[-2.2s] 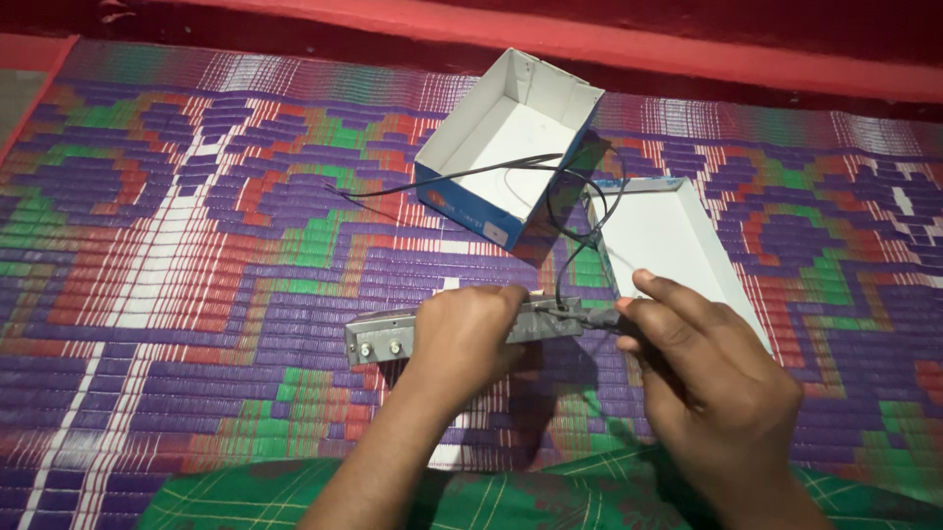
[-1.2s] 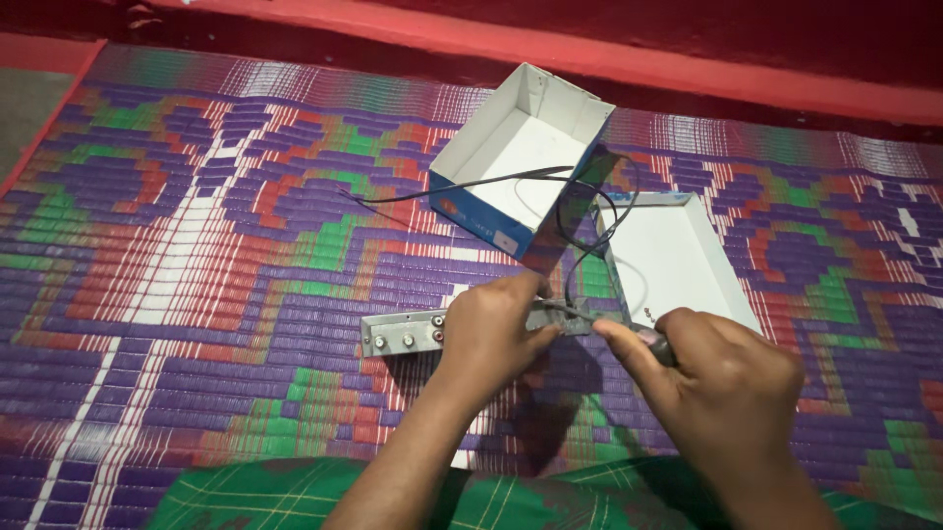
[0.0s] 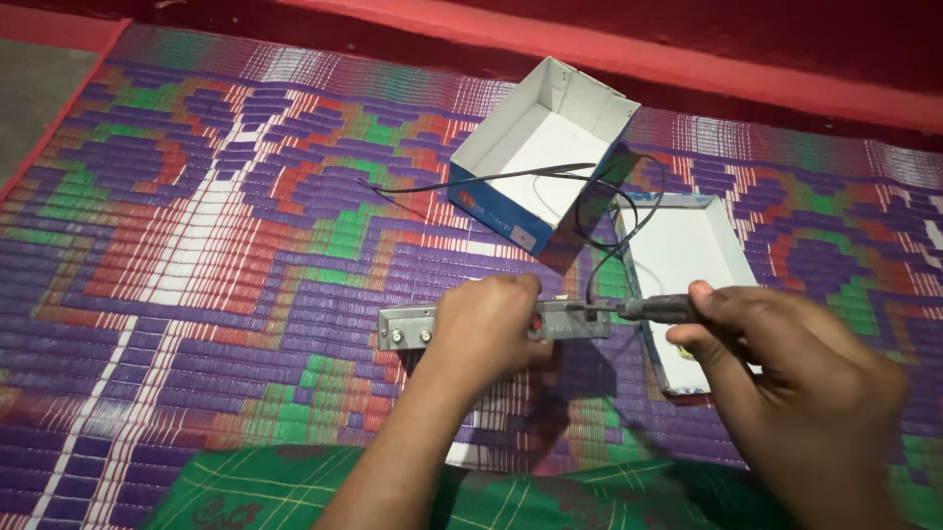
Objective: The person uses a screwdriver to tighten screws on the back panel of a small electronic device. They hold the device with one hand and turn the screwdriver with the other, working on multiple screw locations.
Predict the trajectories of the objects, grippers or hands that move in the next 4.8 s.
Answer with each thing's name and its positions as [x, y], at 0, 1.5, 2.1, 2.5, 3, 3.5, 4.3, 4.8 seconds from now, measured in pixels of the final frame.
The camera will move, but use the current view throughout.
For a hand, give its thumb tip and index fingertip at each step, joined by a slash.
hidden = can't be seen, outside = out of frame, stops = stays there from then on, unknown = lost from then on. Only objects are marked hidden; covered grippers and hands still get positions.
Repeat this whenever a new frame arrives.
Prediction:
dark-handled screwdriver: [651, 309] [645, 307] [656, 315] [658, 311] [653, 311] [657, 308] [673, 297] [697, 277]
left hand: [543, 350]/[521, 309] [543, 338]/[521, 306] [546, 340]/[524, 307] [546, 341]/[538, 291] [547, 343]/[552, 286] [546, 341]/[556, 283] [547, 338]/[566, 293] [551, 341]/[570, 292]
right hand: [683, 326]/[705, 289] [672, 326]/[695, 296] [694, 290]/[720, 338] [677, 318]/[694, 300] [684, 324]/[711, 306] [693, 301]/[717, 300] [718, 305]/[738, 273] [757, 279]/[767, 248]

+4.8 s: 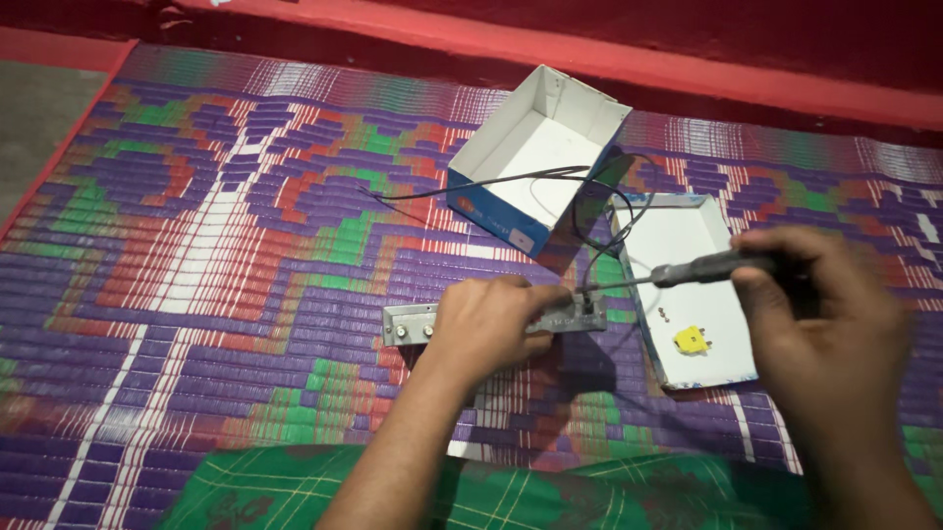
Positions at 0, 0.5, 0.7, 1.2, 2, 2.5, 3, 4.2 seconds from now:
gray electronic device with black cord: [494, 318] [490, 321] [490, 322] [488, 309] [485, 310] [510, 310] [535, 300] [514, 346]
dark-handled screwdriver: [684, 272] [757, 285] [744, 318] [685, 316] [681, 300] [677, 323] [616, 326] [591, 333]
left hand: [546, 341]/[564, 292] [543, 341]/[555, 293] [543, 336]/[551, 293] [518, 338]/[531, 283] [432, 340]/[418, 270] [457, 344]/[448, 294] [483, 335]/[458, 288] [471, 398]/[438, 362]
right hand: [741, 273]/[750, 243] [811, 248]/[811, 237] [765, 270]/[762, 260] [654, 319]/[668, 317] [660, 300]/[667, 300] [636, 259]/[649, 262] [567, 287]/[570, 278] [548, 296]/[549, 288]

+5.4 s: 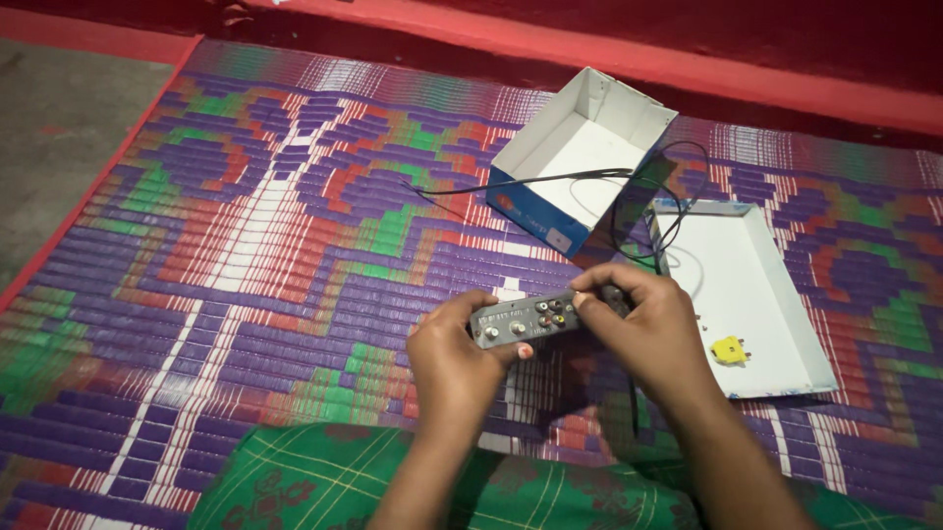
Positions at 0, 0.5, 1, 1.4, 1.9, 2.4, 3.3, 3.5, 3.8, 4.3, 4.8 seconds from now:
gray electronic device with black cord: [567, 314] [578, 308] [578, 319] [600, 312] [598, 315] [599, 315] [599, 315] [598, 316] [600, 319] stops
dark-handled screwdriver: [629, 353] [609, 305] [597, 314] hidden hidden hidden hidden hidden hidden [577, 323] [607, 370]
left hand: [530, 353]/[491, 302] [544, 350]/[504, 299] [551, 359]/[511, 316] [564, 355]/[524, 312] [551, 357]/[514, 313] [549, 355]/[514, 315] [549, 359]/[516, 317] [551, 353]/[516, 314] [549, 355]/[518, 319] [543, 352]/[520, 322] [544, 362]/[519, 326]
right hand: [582, 304]/[578, 291] [567, 300]/[571, 285] [565, 309]/[567, 293] [556, 315]/[553, 297] [546, 318]/[543, 303] [543, 320]/[540, 305] [544, 323]/[547, 312] [544, 322]/[547, 311] [544, 325]/[546, 311] [546, 329]/[550, 323] [544, 334]/[545, 316]

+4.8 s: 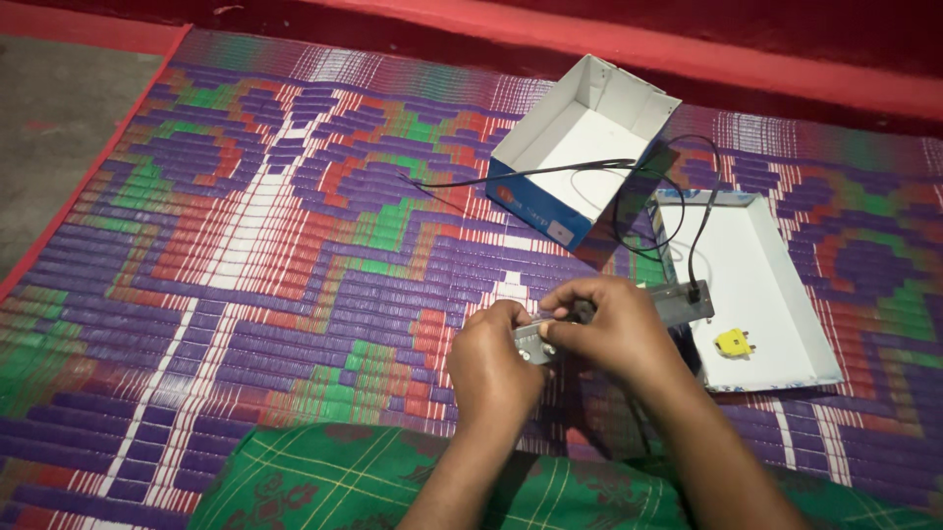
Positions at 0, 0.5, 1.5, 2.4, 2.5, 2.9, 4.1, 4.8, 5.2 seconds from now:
gray electronic device with black cord: [607, 322] [608, 319] [594, 311] [604, 304] [604, 304] [605, 306] [605, 308] stops
dark-handled screwdriver: [611, 368] [607, 369] [636, 321] [669, 251] [651, 256] [632, 266] [622, 273] [614, 277] [613, 275]
left hand: [547, 361]/[522, 324] [541, 345]/[523, 316] [546, 351]/[524, 299] [544, 349]/[521, 295] [545, 350]/[522, 299] [545, 350]/[524, 303] [548, 351]/[526, 304] [553, 315]/[543, 301] [548, 319]/[543, 308]
right hand: [547, 333]/[547, 314] [545, 327]/[549, 318] [622, 298]/[612, 255] [691, 231]/[712, 209] [682, 234]/[701, 212] [651, 250]/[673, 215] [618, 264]/[664, 223] [595, 278]/[647, 228] [646, 269]/[647, 217]

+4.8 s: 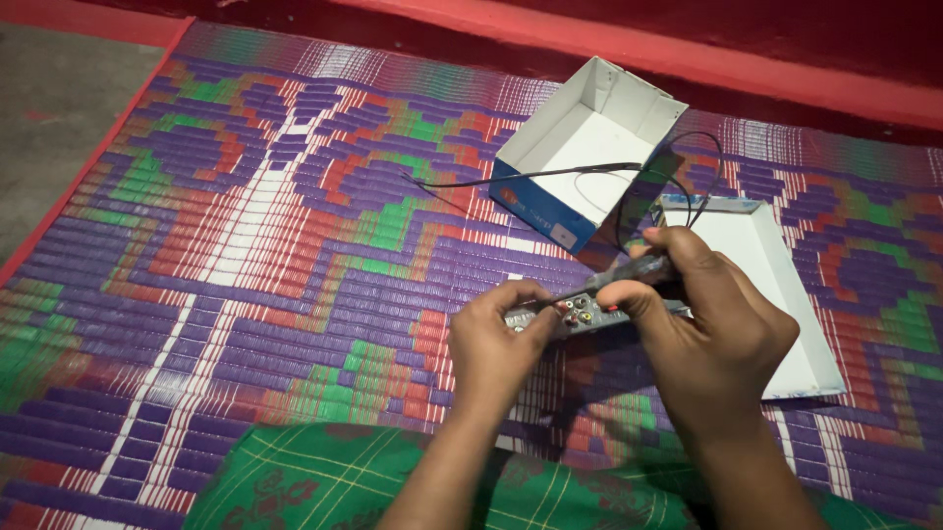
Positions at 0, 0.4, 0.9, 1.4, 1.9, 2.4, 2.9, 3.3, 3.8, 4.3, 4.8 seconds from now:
dark-handled screwdriver: [619, 274] [618, 271] [620, 288] [622, 285] [625, 280] [621, 277] [619, 278] [614, 282] [614, 290] [618, 296] [622, 297]
left hand: [555, 312]/[545, 297] [549, 316]/[545, 305] [567, 318]/[540, 294] [572, 324]/[534, 294] [572, 327]/[536, 297] [572, 327]/[537, 296] [571, 328]/[536, 298] [576, 318]/[550, 300] [558, 313]/[550, 305] stops
right hand: [600, 275]/[652, 225] [651, 266]/[654, 213] [625, 293]/[659, 243] [636, 272]/[674, 236] [651, 265]/[684, 237] [641, 258]/[677, 233] [642, 257]/[674, 232] [635, 266]/[667, 248] [629, 292]/[635, 246] [625, 290]/[668, 250] [667, 310]/[659, 263]

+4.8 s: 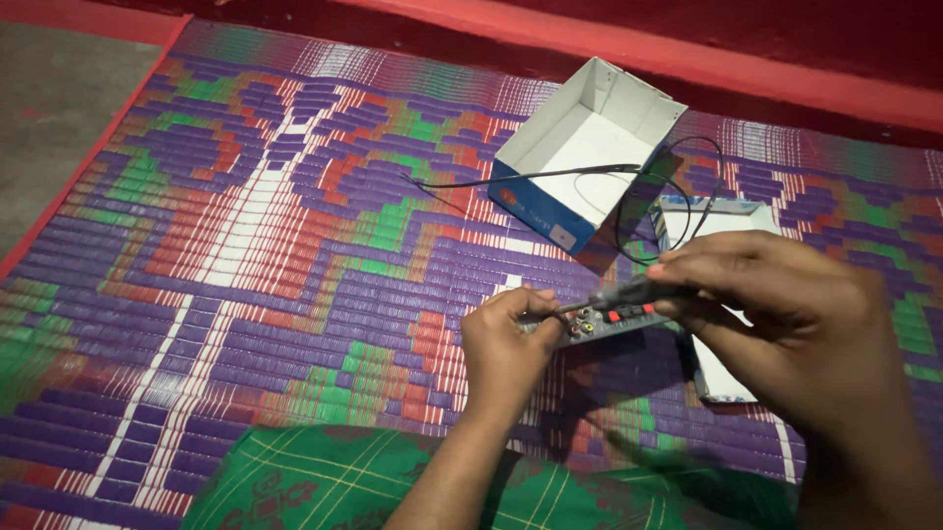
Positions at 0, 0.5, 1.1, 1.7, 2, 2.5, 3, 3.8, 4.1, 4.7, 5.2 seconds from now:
dark-handled screwdriver: [623, 296] [629, 289] [642, 289] [639, 289] [638, 287] [636, 287] [639, 294] [642, 303] [624, 307] [624, 305] [629, 288]
left hand: [558, 317]/[551, 303] [571, 314]/[548, 302] [574, 324]/[546, 301] [583, 335]/[537, 292] [585, 334]/[542, 296] [585, 328]/[547, 295] [579, 321]/[545, 297] [567, 318]/[541, 302] [566, 323]/[546, 301] [552, 320]/[547, 307] [570, 317]/[541, 299]
right hand: [669, 308]/[661, 261] [637, 296]/[672, 251] [659, 276]/[688, 242] [655, 260]/[712, 259] [652, 254]/[713, 264] [649, 255]/[711, 273] [654, 259]/[717, 285] [669, 272]/[721, 309] [631, 284]/[710, 317] [652, 336]/[653, 277] [656, 277]/[678, 252]

